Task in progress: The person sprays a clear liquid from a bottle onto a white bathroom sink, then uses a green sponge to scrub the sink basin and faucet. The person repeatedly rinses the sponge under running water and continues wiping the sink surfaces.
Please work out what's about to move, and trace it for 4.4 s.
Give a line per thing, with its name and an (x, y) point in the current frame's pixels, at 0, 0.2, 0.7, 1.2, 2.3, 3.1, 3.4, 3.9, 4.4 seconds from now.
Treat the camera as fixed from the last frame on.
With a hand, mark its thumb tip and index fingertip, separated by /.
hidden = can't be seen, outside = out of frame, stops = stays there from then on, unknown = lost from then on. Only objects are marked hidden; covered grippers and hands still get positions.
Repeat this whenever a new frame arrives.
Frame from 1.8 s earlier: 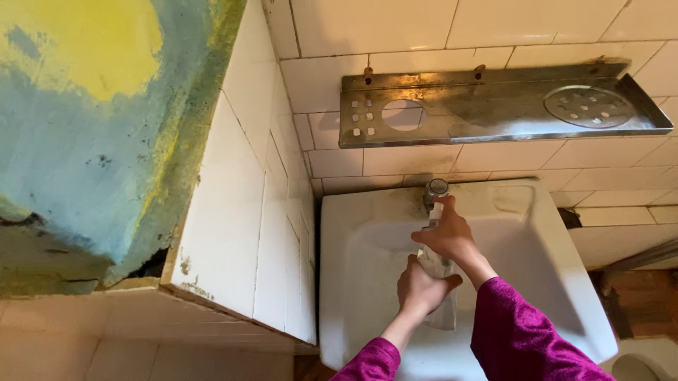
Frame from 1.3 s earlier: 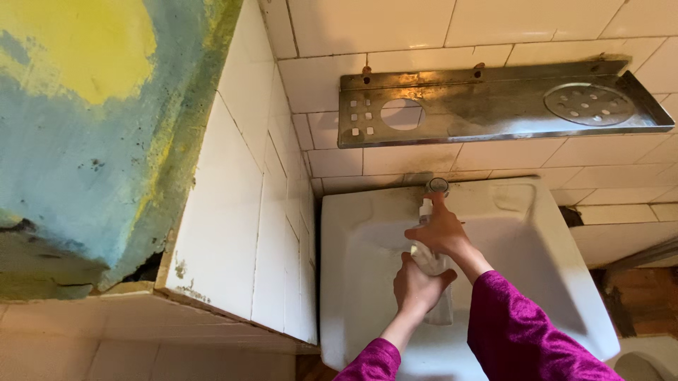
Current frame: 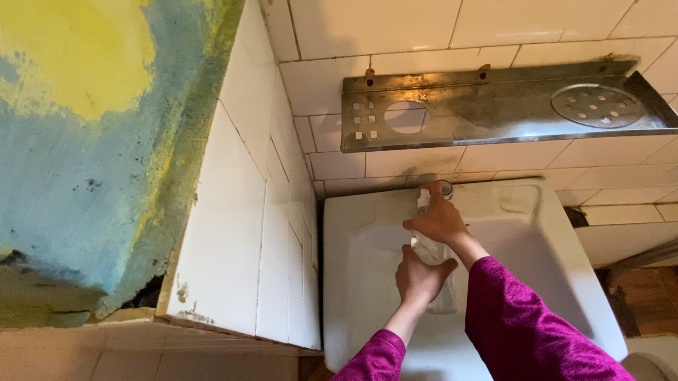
clear plastic spray bottle: (432, 253) (431, 254) (413, 260) (397, 269) (386, 277) (392, 288) (397, 289) (406, 291) (413, 298)
left hand: (458, 265)/(418, 253) (454, 264)/(412, 251) (442, 264)/(392, 259) (423, 274)/(386, 272) (410, 282)/(376, 277) (417, 292)/(375, 288) (425, 292)/(375, 290) (435, 294)/(394, 296) (445, 299)/(399, 304)
right hand: (406, 228)/(426, 182) (405, 226)/(422, 189) (385, 235)/(394, 192) (368, 245)/(378, 204) (357, 254)/(367, 210) (361, 267)/(368, 224) (367, 270)/(371, 224) (372, 275)/(370, 228) (378, 283)/(371, 235)

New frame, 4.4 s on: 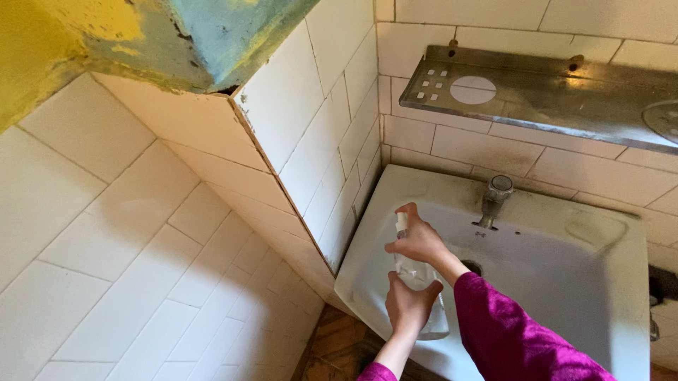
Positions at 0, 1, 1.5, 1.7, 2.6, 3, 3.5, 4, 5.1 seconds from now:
clear plastic spray bottle: (416, 276) (397, 286) (386, 289) (384, 293) (385, 308) (383, 308) (387, 299) (398, 278) (468, 258)
left hand: (444, 286)/(403, 278) (417, 306)/(386, 290) (405, 306)/(374, 288) (403, 312)/(373, 293) (400, 328)/(372, 309) (397, 330)/(372, 309) (401, 323)/(375, 301) (412, 300)/(387, 279) (481, 281)/(453, 255)
right hand: (390, 250)/(402, 212) (400, 222)/(388, 243) (388, 221)/(380, 249) (389, 228)/(378, 241) (394, 245)/(388, 252) (393, 241)/(382, 258) (397, 234)/(388, 249) (415, 218)/(405, 223) (498, 201)/(479, 214)

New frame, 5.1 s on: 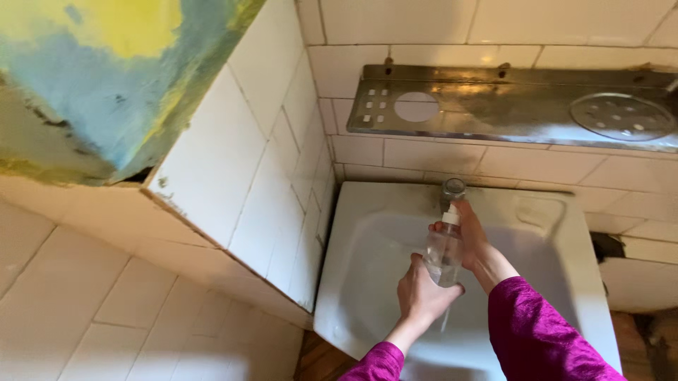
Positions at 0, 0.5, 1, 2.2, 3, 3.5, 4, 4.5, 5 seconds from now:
clear plastic spray bottle: (442, 265) (483, 272) (529, 283) (581, 358) outside outside outside outside outside
left hand: (459, 287)/(427, 264) (501, 297)/(464, 270) (550, 310)/(507, 279) outside/(553, 343) outside outside outside outside outside
right hand: (458, 200)/(443, 216) (503, 206)/(479, 226) (556, 218)/(531, 236) (562, 310)/(617, 278) (588, 359)/(653, 340) outside/(669, 365) outside outside outside

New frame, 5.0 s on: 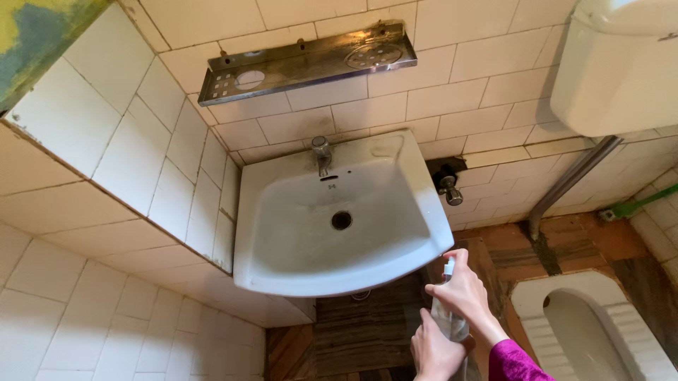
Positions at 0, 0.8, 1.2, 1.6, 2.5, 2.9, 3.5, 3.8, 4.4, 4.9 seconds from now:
clear plastic spray bottle: (449, 321) (399, 350) (370, 347) (346, 342) (312, 333) (310, 329) (320, 321) stops
left hand: (472, 343)/(427, 316) (418, 376)/(383, 342) (387, 363)/(358, 343) (362, 357)/(336, 340) (318, 351)/(297, 336) (322, 349)/(295, 328) (306, 313)/(316, 305) (320, 313)/(324, 310) (300, 306)/(307, 309) (304, 299)/(311, 306)
right hand: (431, 288)/(451, 255) (383, 315)/(406, 281) (349, 314)/(369, 279) (328, 311)/(349, 275) (315, 276)/(312, 296) (308, 277)/(307, 296) (327, 298)/(322, 306) (319, 317)/(318, 316) (313, 305)/(314, 313) (318, 297)/(311, 309)

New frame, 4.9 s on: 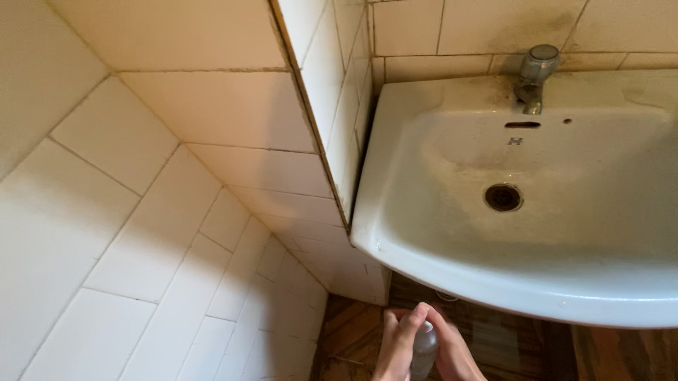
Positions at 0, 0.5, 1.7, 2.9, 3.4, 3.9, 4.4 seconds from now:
clear plastic spray bottle: (423, 347) (437, 349) (526, 370) (647, 379) outside outside outside
left hand: (419, 309)/(414, 316) (437, 316)/(428, 316) (532, 333)/(512, 326) (661, 335)/(624, 338) outside/(671, 337) outside outside
right hand: (431, 306)/(411, 318) (446, 316)/(430, 320) (537, 327)/(513, 337) (666, 338)/(631, 342) outside outside outside

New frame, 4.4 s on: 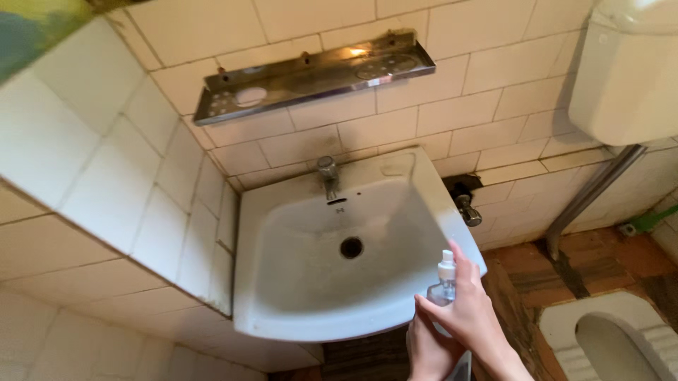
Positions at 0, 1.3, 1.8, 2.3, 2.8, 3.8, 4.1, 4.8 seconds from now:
clear plastic spray bottle: (446, 315) (414, 368) (407, 379) (398, 341) (400, 306) (364, 263) (356, 256) (361, 240)
left hand: (473, 322)/(441, 294) outside/(394, 353) outside/(394, 372) (420, 359)/(383, 333) (422, 316)/(384, 305) (379, 271)/(353, 263) (368, 262)/(345, 256) (374, 249)/(352, 239)
right hand: (417, 297)/(453, 237) (391, 326)/(421, 277) (379, 344)/(400, 288) (367, 309)/(383, 263) (370, 283)/(378, 237) (341, 242)/(355, 207) (335, 235)/(350, 205) (342, 216)/(364, 190)

